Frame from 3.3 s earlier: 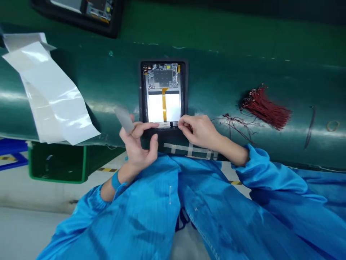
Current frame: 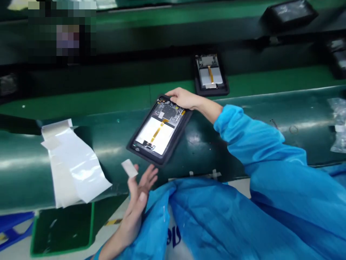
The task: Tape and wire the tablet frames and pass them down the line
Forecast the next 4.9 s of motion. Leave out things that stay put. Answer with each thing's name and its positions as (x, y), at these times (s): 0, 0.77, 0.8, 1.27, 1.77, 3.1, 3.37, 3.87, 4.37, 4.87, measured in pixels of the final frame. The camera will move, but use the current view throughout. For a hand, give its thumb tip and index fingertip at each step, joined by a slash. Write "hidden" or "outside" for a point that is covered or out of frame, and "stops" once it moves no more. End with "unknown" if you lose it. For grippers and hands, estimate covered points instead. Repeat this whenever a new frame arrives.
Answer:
open tablet in black tray: (161, 130) (158, 146) (159, 146) (163, 143) (166, 138) stops
right hand: (171, 99)/(161, 101) (166, 159)/(170, 160) (167, 160)/(171, 161) (169, 163)/(170, 166) (170, 164)/(171, 166) (197, 145)/(194, 147) (205, 138)/(189, 144) unknown

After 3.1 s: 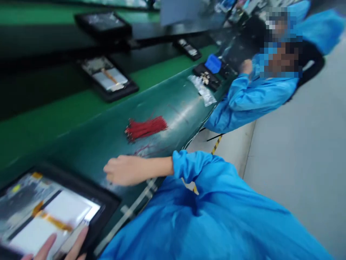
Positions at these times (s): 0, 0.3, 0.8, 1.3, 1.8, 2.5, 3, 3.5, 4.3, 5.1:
right hand: (114, 176)/(117, 178) (110, 167)/(98, 186) unknown

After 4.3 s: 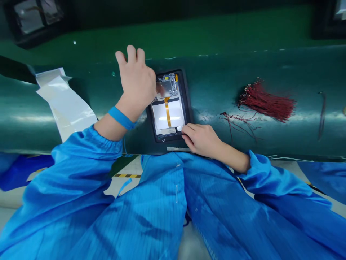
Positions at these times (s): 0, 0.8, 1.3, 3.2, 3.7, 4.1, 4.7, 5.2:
open tablet in black tray: (168, 106) (168, 106) (168, 107) (215, 13) stops
open tablet in black tray: (38, 18) (38, 18) (38, 18) (58, 2) (57, 13) (109, 56) (177, 111) (177, 111)
left hand: (160, 92)/(153, 84) (117, 79)/(117, 78) (103, 89)/(106, 88) outside/(44, 6) (36, 26)/(37, 24) unknown
right hand: (184, 136)/(183, 135) (186, 137)/(185, 134) (176, 139)/(176, 139) (249, 92)/(243, 88) (230, 98)/(221, 98) (296, 95)/(285, 95) (224, 116)/(220, 118) (202, 129)/(201, 131)

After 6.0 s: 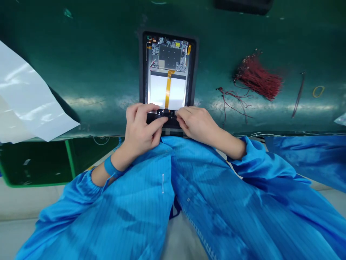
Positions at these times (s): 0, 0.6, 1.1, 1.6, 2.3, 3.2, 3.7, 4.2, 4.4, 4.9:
white tape backing sheet: (31, 94) (31, 94) (20, 76) outside outside (15, 97) stops
grey tape strip: hidden hidden hidden outside outside (162, 111) stops
left hand: (159, 124)/(167, 119) (159, 123)/(167, 118) outside outside outside unknown
right hand: (179, 118)/(177, 120) (188, 116)/(184, 111) (144, 91)/(146, 98) outside outside (165, 103)/(171, 109) (164, 112)/(168, 117) (165, 112)/(167, 116) (165, 111)/(167, 116) (168, 112)/(168, 117)

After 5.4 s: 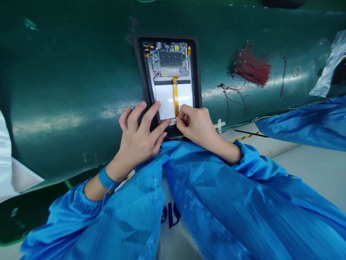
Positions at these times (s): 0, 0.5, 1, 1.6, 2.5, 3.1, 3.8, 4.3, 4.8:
open tablet in black tray: (169, 85) (169, 85) (169, 85) (169, 85) (169, 91) outside outside stops
left hand: (163, 135)/(169, 122) (159, 134)/(167, 121) (121, 74)/(121, 76) (136, 49)/(132, 50) (33, 22)/(34, 19) outside unknown
right hand: (179, 120)/(181, 123) (188, 126)/(180, 119) (188, 134)/(186, 127) (190, 132)/(187, 128) (192, 132)/(188, 129) (161, 9)/(160, 9) (207, 87)/(205, 89) (190, 82)/(180, 81) (174, 75)/(167, 79)

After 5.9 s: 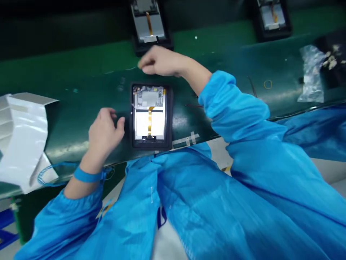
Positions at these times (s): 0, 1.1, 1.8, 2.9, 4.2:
open tablet in black tray: (150, 116) (150, 116) (153, 115) (152, 115) (135, 117)
white tape backing sheet: (27, 141) (27, 141) (27, 141) (27, 141) (44, 144)
left hand: (124, 124)/(117, 114) (188, 107)/(188, 109) (144, 143)/(143, 138) (152, 147)/(158, 141) outside
right hand: (148, 71)/(146, 66) (191, 107)/(188, 109) (163, 140)/(165, 143) (158, 141)/(161, 144) (18, 159)/outside

